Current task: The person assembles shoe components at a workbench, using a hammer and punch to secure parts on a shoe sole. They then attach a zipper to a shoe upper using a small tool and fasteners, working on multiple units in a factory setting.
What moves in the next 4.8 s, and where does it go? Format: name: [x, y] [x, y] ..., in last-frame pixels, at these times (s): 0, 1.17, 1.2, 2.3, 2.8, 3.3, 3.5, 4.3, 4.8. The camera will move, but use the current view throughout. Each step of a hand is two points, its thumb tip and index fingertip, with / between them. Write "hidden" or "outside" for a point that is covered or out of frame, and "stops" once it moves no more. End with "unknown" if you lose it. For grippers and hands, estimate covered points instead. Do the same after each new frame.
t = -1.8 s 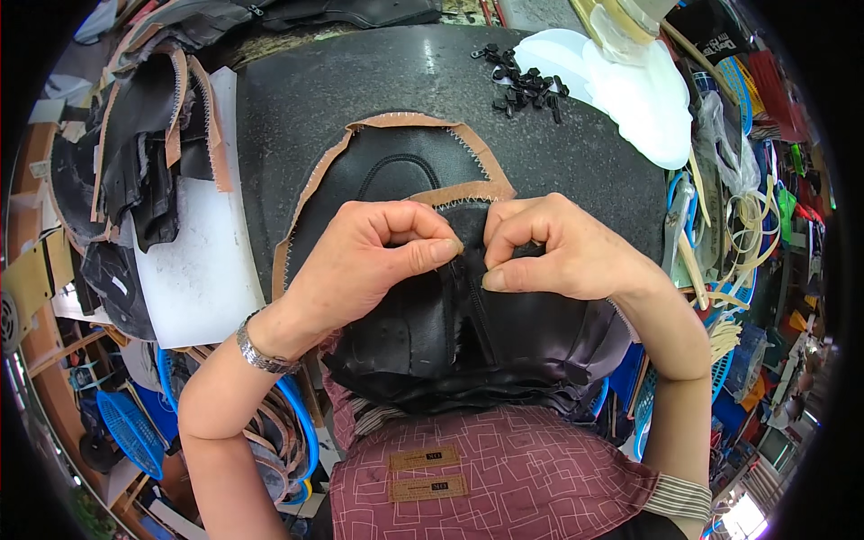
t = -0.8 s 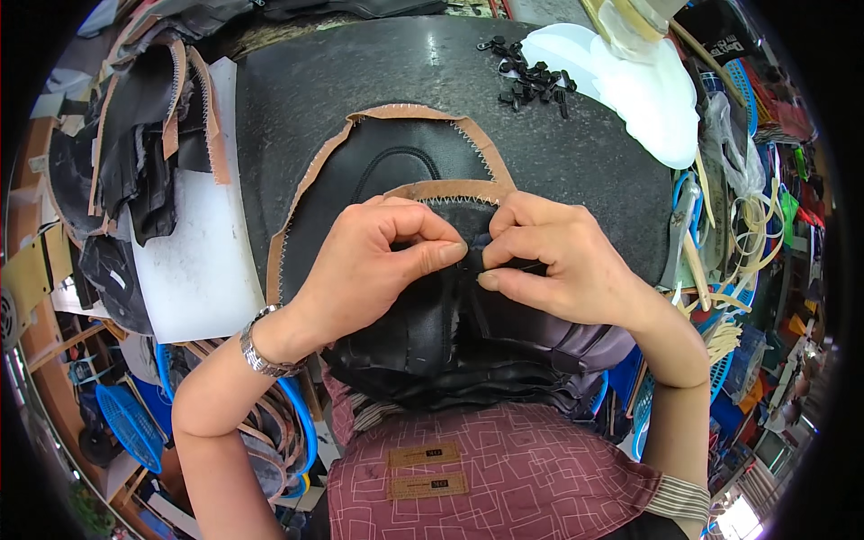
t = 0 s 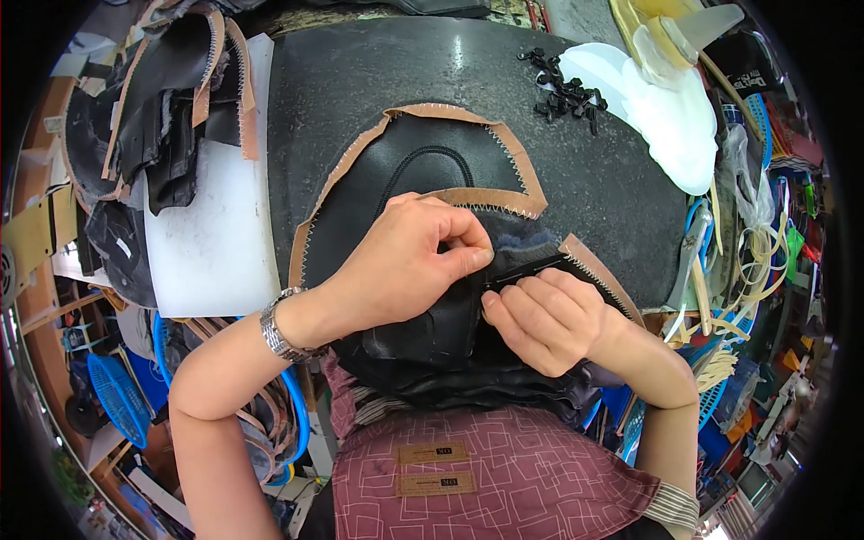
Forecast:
black leather shoe vamp with tan trim: [412, 182] [402, 217] [403, 216] [369, 161] [369, 171] outside outside stops
black leather boot side panel with zipper: [560, 317] [558, 291] [559, 291] [567, 271] [567, 264] outside outside stops
black leather shoe vamp with tan trim and white patch: [165, 101] [165, 101] [165, 101] [165, 101] [165, 101] [165, 101] [174, 94] [409, 163] [430, 151]
left hand: [482, 261]/[467, 260] [359, 175]/[338, 130] [357, 175]/[339, 131] [315, 98]/[306, 58] [311, 94]/[304, 56] unknown
right hand: [507, 312]/[499, 298] [560, 300]/[600, 242] [560, 300]/[600, 242] [556, 208]/[545, 221] [561, 206]/[556, 209] outside [318, 6]/outside [510, 277]/[518, 205] [547, 240]/[558, 245]

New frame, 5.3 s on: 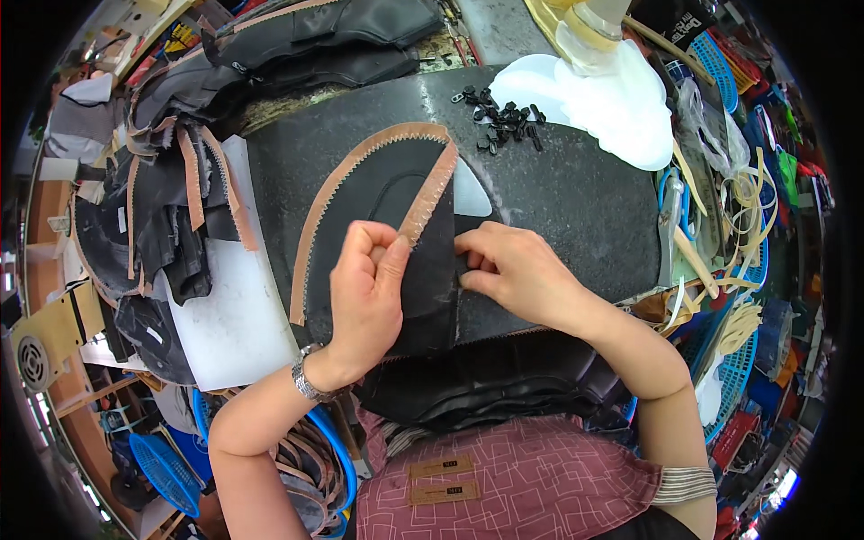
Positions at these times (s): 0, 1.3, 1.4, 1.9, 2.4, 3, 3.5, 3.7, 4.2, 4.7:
black leather shoe vamp with tan trim and white patch: [391, 216] [377, 245] [377, 247] [373, 251] [382, 246] [373, 252] [380, 246] [379, 248] [383, 253] [389, 237]
black leather boot side panel with zipper: [479, 371] [479, 371] [479, 371] [479, 371] [479, 371] [457, 390] [580, 293] [535, 294] [544, 325] [547, 355]
small black zipper slider: hidden [485, 271] [485, 272] [482, 274] [482, 293] hidden hidden hidden hidden [473, 290]
left hand: [407, 244]/[402, 242] [453, 307]/[467, 291] [455, 303]/[467, 289] [463, 296]/[465, 230] [466, 296]/[472, 274] [474, 295]/[470, 285] [472, 321]/[477, 309] [479, 315]/[482, 301] [478, 326]/[481, 319] [468, 279]/[469, 281]
right hand: [466, 276]/[467, 255] [494, 279]/[484, 258] [488, 280]/[483, 260] [472, 287]/[482, 268] [466, 313]/[479, 269] [450, 412]/[440, 357] [599, 272]/[607, 277] [546, 267]/[563, 239] [498, 289]/[502, 261] [504, 345]/[509, 328]

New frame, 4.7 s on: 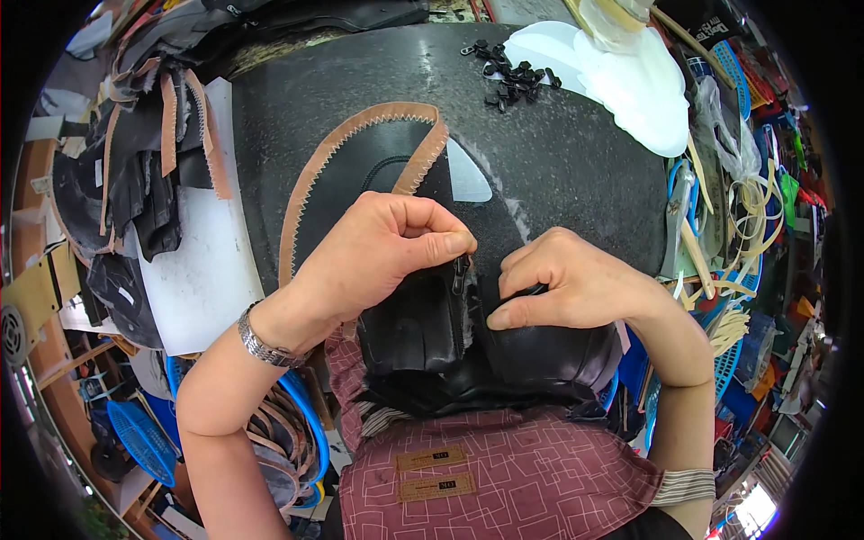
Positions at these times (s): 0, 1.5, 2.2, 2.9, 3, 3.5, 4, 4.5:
black leather shoe vamp with tan trim and white patch: [378, 189] [370, 194] [369, 196] [368, 195] [366, 195] [354, 194] stops
black leather boot side panel with zipper: [547, 337] [524, 319] [531, 308] [533, 305] [530, 293] [537, 299] stops
small black zipper slider: [468, 256] hidden hidden hidden hidden [466, 315] [466, 315] hidden
left hand: [466, 243]/[466, 247] [467, 252]/[457, 256] [470, 251]/[457, 252] [469, 251]/[457, 242] [465, 245]/[452, 238] [453, 224]/[440, 214] [453, 220]/[439, 208] [459, 229]/[448, 219]
right hand: [499, 322]/[506, 303] [495, 284]/[486, 272] [487, 306]/[480, 297] [488, 292]/[480, 280] [488, 331]/[481, 321] [582, 278]/[602, 274] [578, 303]/[598, 291] [474, 319]/[479, 296]

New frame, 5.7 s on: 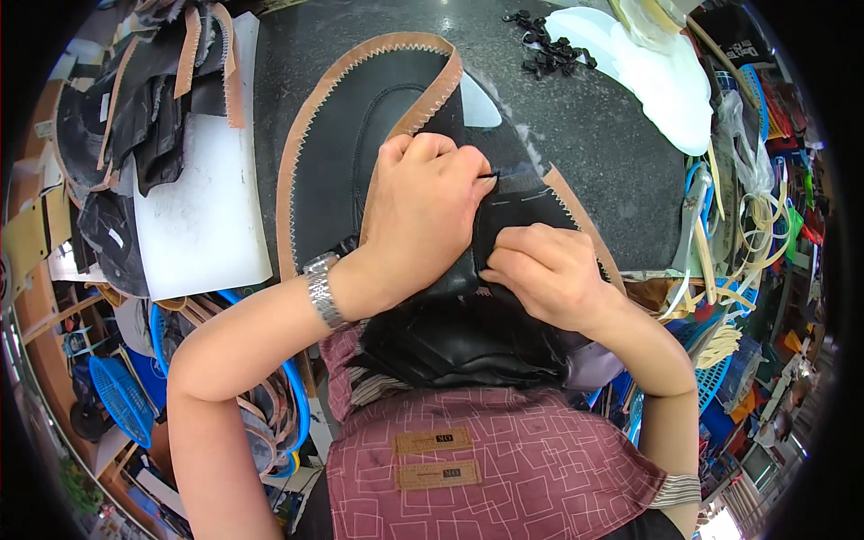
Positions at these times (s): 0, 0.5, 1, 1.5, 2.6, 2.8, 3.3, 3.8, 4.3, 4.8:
black leather shoe vamp with tan trim and white patch: [378, 142] [404, 162] [413, 166] [396, 132] [371, 141] [365, 146] [361, 146] [355, 151] stops
black leather boot side panel with zipper: [547, 263] [559, 307] [557, 319] [555, 297] [545, 271] stops
left hand: [481, 183]/[479, 175] [460, 283]/[466, 275] [466, 285]/[453, 291] [547, 230]/[548, 175] [488, 202]/[475, 179] [479, 191]/[459, 182] [476, 194]/[455, 203] [477, 200]/[454, 211] [477, 199]/[454, 210] [471, 196]/[452, 207]
right hand: [494, 277]/[500, 265] [496, 265]/[501, 251] [494, 256]/[498, 247] [499, 261]/[499, 251] [490, 249]/[493, 241] [489, 245]/[497, 243] [496, 238]/[495, 231] [495, 237]/[496, 232] [500, 239]/[494, 227] [502, 237]/[493, 223]

